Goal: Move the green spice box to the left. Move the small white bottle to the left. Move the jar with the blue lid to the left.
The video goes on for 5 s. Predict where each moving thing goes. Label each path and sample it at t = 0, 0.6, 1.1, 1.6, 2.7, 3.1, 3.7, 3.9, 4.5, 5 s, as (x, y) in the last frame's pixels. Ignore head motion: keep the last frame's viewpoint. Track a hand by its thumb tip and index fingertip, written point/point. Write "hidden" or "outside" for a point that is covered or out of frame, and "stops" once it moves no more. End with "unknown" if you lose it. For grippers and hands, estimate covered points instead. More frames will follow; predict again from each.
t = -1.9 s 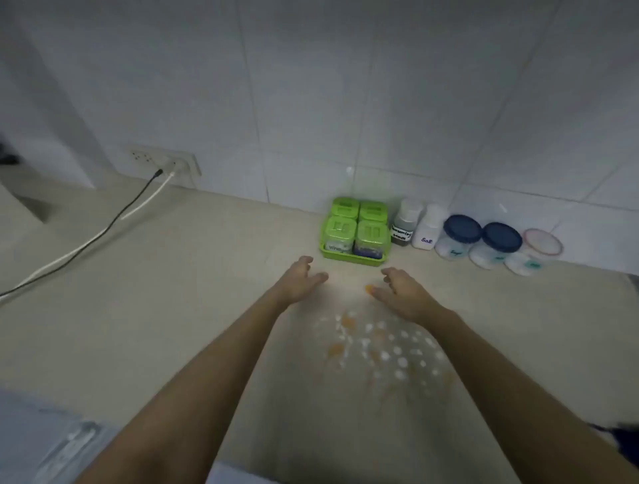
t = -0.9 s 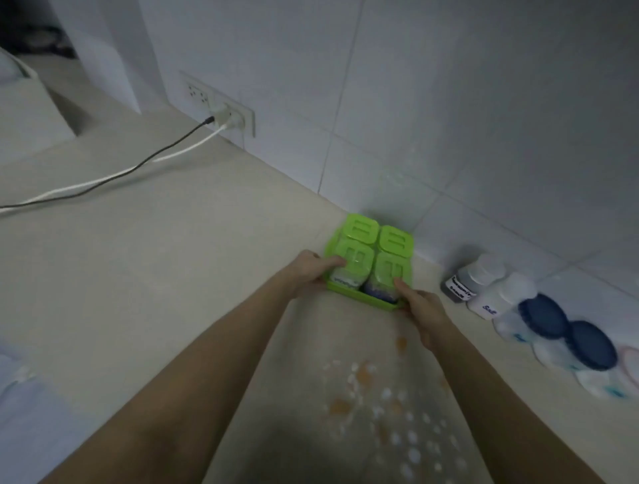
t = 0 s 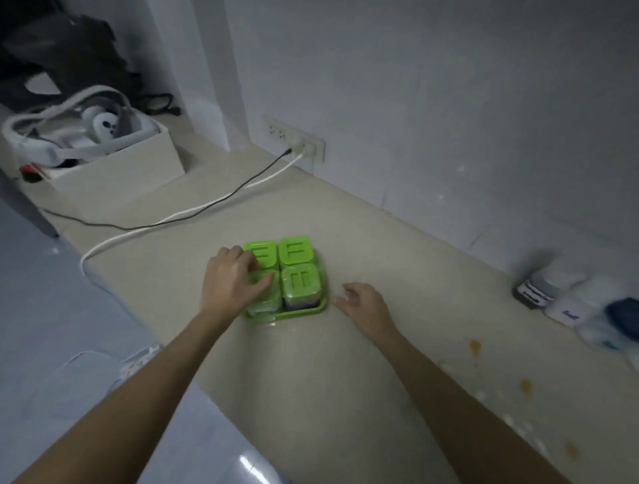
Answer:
small white-capped bottle with dark contents: (544, 283) (560, 287) (553, 297) (409, 266) (335, 237) stops
small white salt bottle: (582, 302) (582, 302) (581, 306) (465, 274) (366, 249) (368, 241) stops
jar with blue lid: (614, 324) (614, 324) (614, 324) (614, 324) (614, 324) (614, 324) (635, 330) (622, 327) (428, 305) (355, 282)
jar with blue lid: outside outside outside outside outside outside outside outside (494, 317) (388, 283)
left hand: (272, 277)/(253, 276) (556, 294)/(566, 263) (566, 287)/(582, 268) (423, 263)/(421, 243) (407, 232)/(411, 217) (594, 336)/(589, 311) outside outside (455, 331)/(443, 285) (364, 295)/(353, 262)
right hand: (333, 300)/(343, 292) outside (593, 306)/(596, 282) (478, 275)/(479, 249) (457, 283)/(466, 256) outside outside outside (500, 342)/(511, 300) (383, 295)/(400, 269)

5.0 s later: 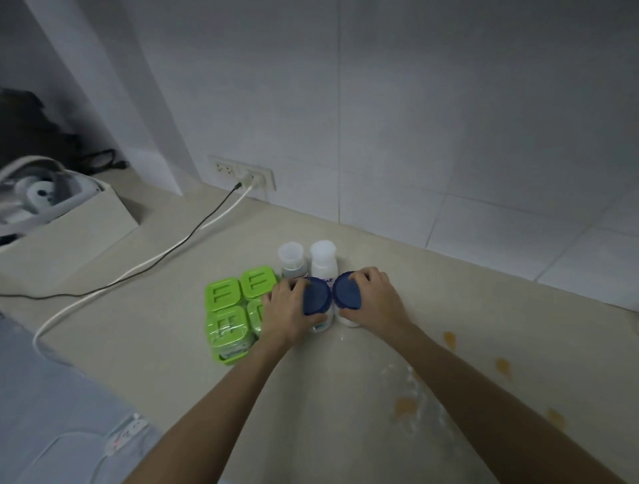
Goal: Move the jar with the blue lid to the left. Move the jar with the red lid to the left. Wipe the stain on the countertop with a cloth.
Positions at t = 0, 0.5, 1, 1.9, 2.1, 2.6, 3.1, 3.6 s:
jar with blue lid: (316, 302) (304, 296) stops
clear jar with red-rimmed lid: outside outside outside outside (605, 326) (384, 342) (333, 338) (333, 338)
left hand: (324, 314)/(308, 284) (345, 310)/(343, 286) (582, 371)/(559, 339) (602, 362)/(578, 344) (527, 365)/(507, 349) (345, 395)/(334, 379) (331, 422)/(330, 406) outside
right hand: (342, 310)/(353, 281) (372, 306)/(384, 282) outside outside (601, 346)/(634, 310) (377, 370)/(388, 322) (334, 371)/(359, 328) outside

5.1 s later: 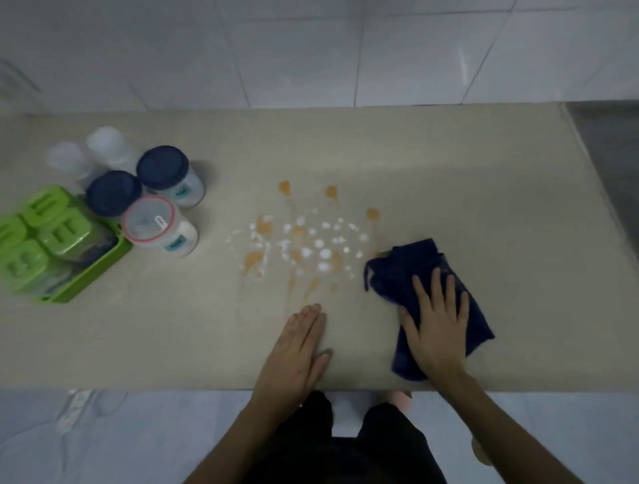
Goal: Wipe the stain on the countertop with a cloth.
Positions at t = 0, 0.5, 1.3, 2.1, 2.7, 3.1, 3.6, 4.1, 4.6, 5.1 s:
dark blue cloth: (427, 302) (419, 273) (322, 266) (269, 243) (297, 233) (399, 211) (273, 224) (272, 221) (347, 210) (361, 213)
left hand: (330, 351)/(323, 315) (229, 307)/(219, 279) (197, 308)/(176, 283) (192, 306)/(164, 280) (205, 306)/(187, 282) (235, 278)/(213, 253) (236, 276)/(213, 249) (238, 275)/(214, 250) (238, 275)/(209, 249) (238, 277)/(209, 252)
right hand: (404, 306)/(418, 280) (408, 280)/(423, 259) (311, 272)/(317, 249) (248, 248)/(255, 226) (276, 238)/(284, 220) (388, 213)/(400, 201) (267, 227)/(269, 208) (254, 223)/(261, 206) (324, 212)/(338, 194) (353, 218)/(359, 202)

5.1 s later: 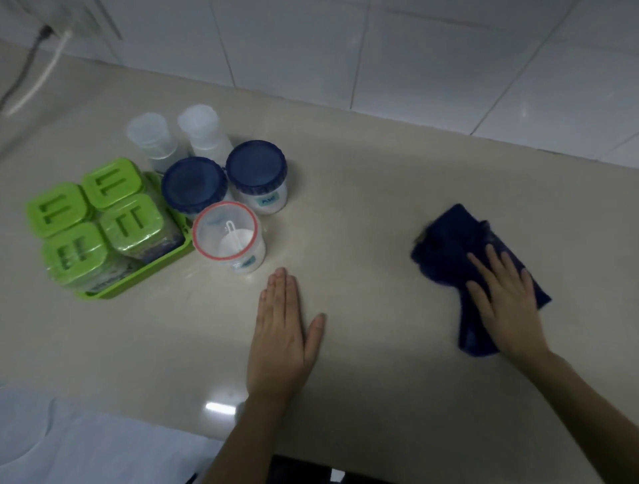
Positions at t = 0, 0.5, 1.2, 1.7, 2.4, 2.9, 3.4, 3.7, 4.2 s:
dark blue cloth: (476, 273) (422, 302) (496, 328) (413, 345) (372, 324) (364, 296) (439, 304) (395, 297) (355, 288)
left hand: (318, 318)/(288, 279) (319, 318)/(288, 276) (319, 317)/(290, 279) (327, 325)/(303, 278) (325, 320)/(300, 278) (321, 320)/(299, 279) (331, 326)/(295, 282) stops
right hand: (471, 280)/(471, 257) (422, 315)/(419, 286) (492, 345)/(485, 314) (405, 366)/(399, 330) (364, 339)/(359, 309) (346, 308)/(346, 277) (415, 309)/(417, 281) (391, 309)/(385, 284) (340, 301)/(335, 277)

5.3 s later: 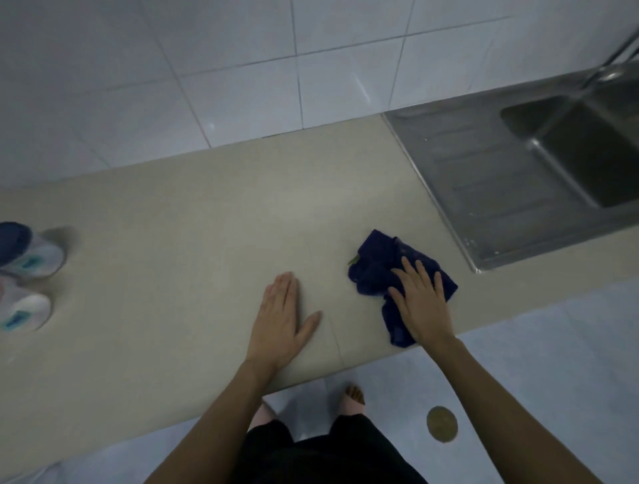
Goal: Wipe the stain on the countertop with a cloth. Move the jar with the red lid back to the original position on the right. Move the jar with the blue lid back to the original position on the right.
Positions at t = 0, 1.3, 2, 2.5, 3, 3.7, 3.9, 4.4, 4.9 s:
jar with blue lid: outside outside outside outside outside outside outside outside (115, 212)
jar with blue lid: (26, 250) (26, 250) (26, 250) (26, 250) (26, 250) (26, 250) (26, 250) (15, 247) (181, 174)
clear jar with red-rimmed lid: (20, 306) (31, 296) (244, 203) (290, 157) (296, 128) stops
dark blue cloth: (399, 281) hidden (392, 253) stops
left hand: (317, 311)/(293, 277) (14, 370)/outside (166, 266)/(154, 248) (245, 223)/(232, 210) (246, 218)/(235, 205) (70, 295)/(62, 273) outside outside (119, 220)/(95, 194)
right hand: (393, 287)/(396, 269) outside (209, 216)/(219, 189) (272, 165)/(280, 141) (278, 135)/(285, 112) (153, 227)/(143, 197) (43, 244)/(30, 209) outside (165, 186)/(166, 158)

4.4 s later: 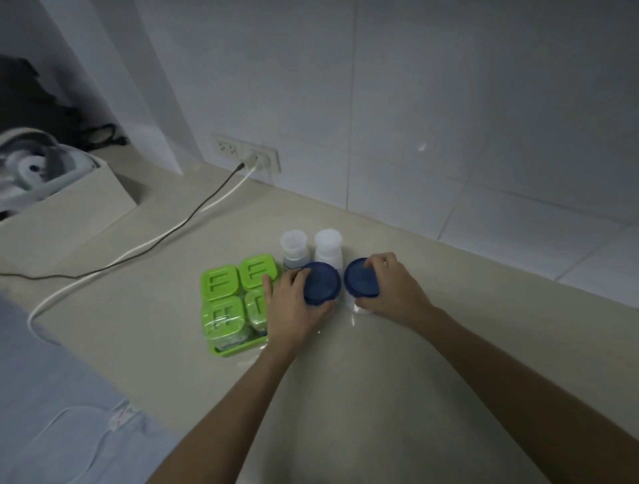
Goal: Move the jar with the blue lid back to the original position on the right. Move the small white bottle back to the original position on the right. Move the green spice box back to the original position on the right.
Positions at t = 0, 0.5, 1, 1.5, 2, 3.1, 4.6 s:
green spice box with four compartments: (242, 304) (242, 304) (242, 304) (242, 304) (242, 304) (242, 304) (258, 297)
small white-capped bottle with dark contents: (295, 250) (295, 250) (295, 250) (295, 250) (295, 250) (445, 254) (512, 261)
small white salt bottle: (329, 247) (329, 247) (329, 247) (329, 247) (329, 247) (492, 246) (550, 273)
jar with blue lid: (318, 287) (474, 319) (592, 292) stops
jar with blue lid: (363, 283) (554, 316) outside outside outside outside hidden
left hand: (333, 302)/(309, 272) (498, 346)/(481, 298) (627, 315)/(594, 273) (568, 338)/(545, 297) (374, 295)/(372, 285) (448, 257)/(447, 230) (245, 315)/(242, 307)
right hand: (357, 302)/(367, 268) (553, 334)/(563, 299) outside outside (467, 327)/(461, 309) (483, 244)/(493, 221) (317, 318)/(325, 312)

